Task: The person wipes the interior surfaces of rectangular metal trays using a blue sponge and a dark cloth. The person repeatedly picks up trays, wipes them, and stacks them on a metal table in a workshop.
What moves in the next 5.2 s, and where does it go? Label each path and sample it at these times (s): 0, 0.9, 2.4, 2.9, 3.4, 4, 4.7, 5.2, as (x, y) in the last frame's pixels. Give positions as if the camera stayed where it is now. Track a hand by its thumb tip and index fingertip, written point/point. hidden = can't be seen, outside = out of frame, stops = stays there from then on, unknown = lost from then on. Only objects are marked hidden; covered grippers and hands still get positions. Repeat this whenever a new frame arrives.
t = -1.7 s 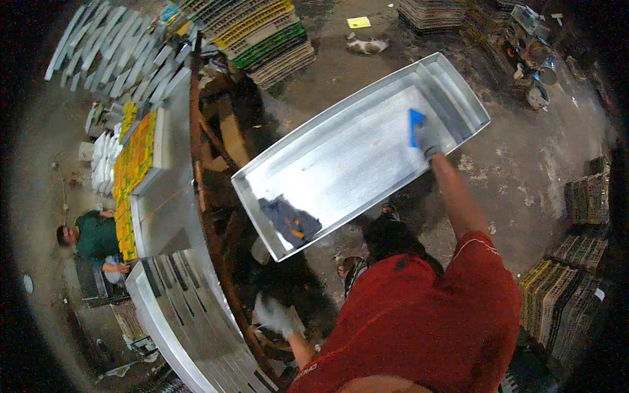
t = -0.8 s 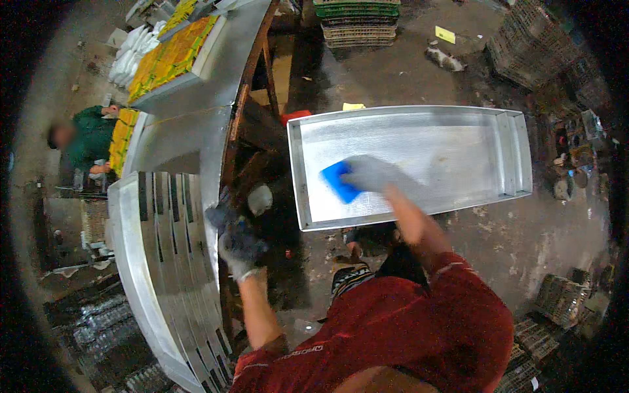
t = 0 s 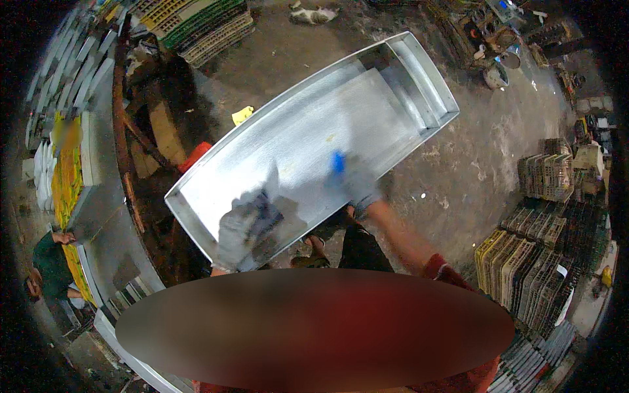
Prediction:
blue rectangular sponge/scraper: (338, 165) (421, 113) (429, 119) (425, 111) (409, 97) (202, 184) (304, 98) (180, 227)
dark cloth: (258, 216) (315, 94) (402, 87) (344, 75) (200, 218) (340, 266) stops
rectangular metal tray: (307, 155) (307, 155) (307, 155) (307, 155) (307, 155) (304, 136) (242, 158) (229, 102)
left hand: (258, 235)/(256, 210) (314, 102)/(307, 101) (397, 95)/(391, 90) (343, 81)/(338, 80) (209, 201)/(208, 208) (220, 235)/(230, 230) (140, 264)/(129, 245) (114, 226)/(93, 218)
right hand: (343, 167)/(351, 159) (417, 116)/(420, 108) (432, 119)/(432, 119) (425, 116)/(431, 119) (407, 88)/(409, 86) (192, 184)/(201, 178) (303, 85)/(300, 78) (182, 235)/(180, 221)

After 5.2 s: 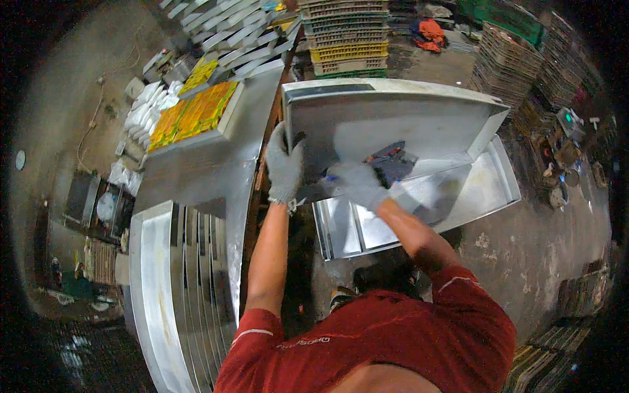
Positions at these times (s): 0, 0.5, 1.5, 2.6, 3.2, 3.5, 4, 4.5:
blue rectangular sponge/scraper: (332, 180) (452, 185) (440, 188) (341, 156) (391, 155) (416, 156) (370, 159) (443, 207)
rectangular metal tray: (391, 133) (390, 150) (390, 156) (444, 136) (450, 118) (429, 111) (420, 125) (387, 158)
left hand: (297, 139)/(282, 123) (280, 141)/(269, 116) (294, 165)/(278, 141) (394, 123)/(378, 89) (405, 93)/(390, 53) (366, 82)/(361, 57) (350, 93)/(341, 80) (313, 117)/(302, 99)
right hand: (332, 185)/(334, 177) (451, 178)/(450, 177) (437, 179)/(435, 180) (339, 134)/(339, 120) (349, 114)/(347, 108) (420, 157)/(414, 148) (377, 171)/(378, 167) (448, 195)/(441, 192)

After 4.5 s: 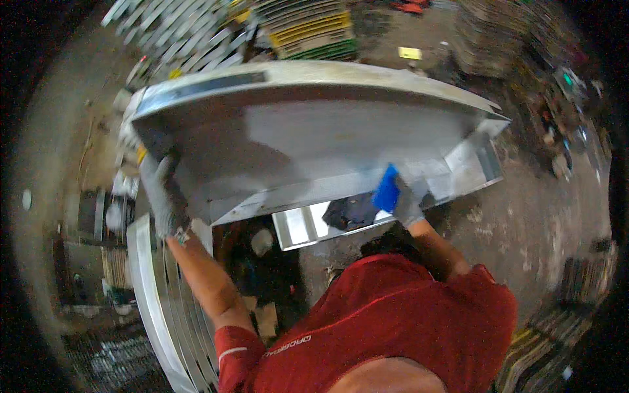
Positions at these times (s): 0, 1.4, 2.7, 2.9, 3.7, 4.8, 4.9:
blue rectangular sponge/scraper: (387, 189) (203, 291) hidden hidden hidden hidden hidden
rectangular metal tray: (319, 142) (153, 325) (158, 325) (162, 336) outside hidden hidden
stack of metal trays: (172, 300) (172, 300) (170, 337) (173, 344) outside outside outside
left hand: (177, 155)/(176, 138) (156, 373)/(149, 372) (179, 321)/(177, 324) (182, 326)/(182, 327) outside outside outside
right hand: (391, 175)/(385, 172) (193, 284)/(197, 287) (279, 272)/(281, 270) unknown

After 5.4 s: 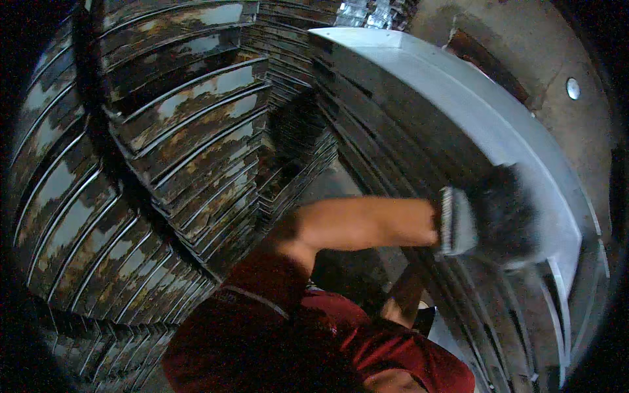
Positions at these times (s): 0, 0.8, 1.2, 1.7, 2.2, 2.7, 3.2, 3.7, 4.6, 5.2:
rectangular metal tray: (482, 123) (317, 128) (303, 165) (296, 175) (288, 156) (265, 129) (245, 138) (244, 135) (238, 135) (259, 108)
stack of metal trays: (442, 182) (317, 145) (303, 172) (297, 183) (298, 169) (278, 147) (260, 163) (253, 154) (251, 158) (265, 119)
left hand: (520, 253)/(521, 238) (337, 176)/(333, 171) (304, 202)/(303, 199) (289, 198)/(292, 196) (289, 191)/(279, 179) (286, 171)/(268, 158) (285, 191)/(274, 189) (288, 181)/(278, 185) (268, 196)/(259, 199) (297, 163)/(291, 160)

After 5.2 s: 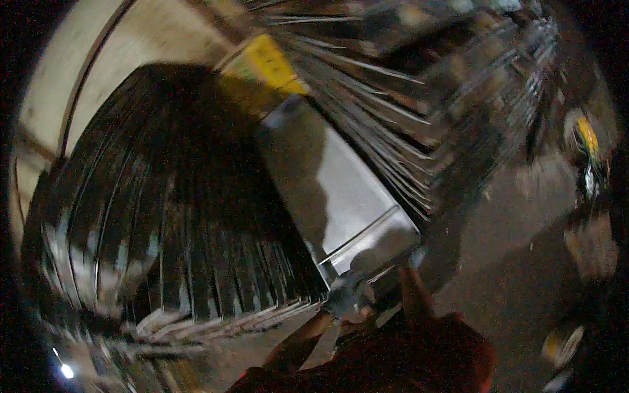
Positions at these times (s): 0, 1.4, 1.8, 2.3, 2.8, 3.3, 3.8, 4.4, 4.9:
left hand: (361, 284)/(359, 274) outside outside outside outside outside outside outside outside
right hand: (409, 244)/(408, 244) (251, 344)/(254, 340) (214, 386)/(217, 384) (220, 391)/(221, 388) outside outside outside unknown

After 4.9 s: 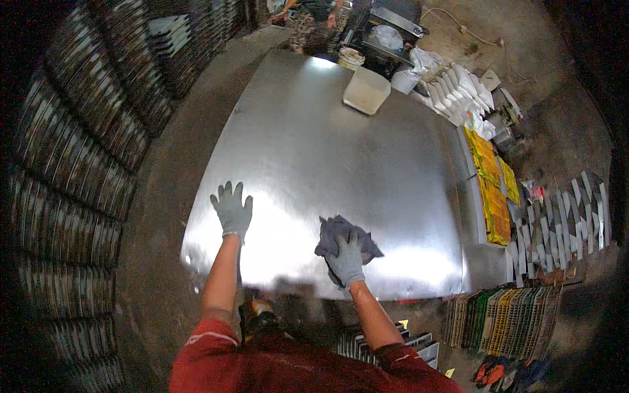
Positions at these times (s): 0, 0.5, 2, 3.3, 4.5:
dark cloth: (347, 246) (388, 112) (355, 179) (388, 84) (328, 169)
left hand: (248, 198)/(238, 184) (272, 140)/(263, 128) (279, 129)/(272, 117) (283, 130)/(277, 118) (341, 173)/(317, 156)
right hand: (333, 251)/(342, 233) (386, 105)/(392, 100) (344, 187)/(351, 169) (384, 77)/(383, 79) (370, 230)/(379, 224)

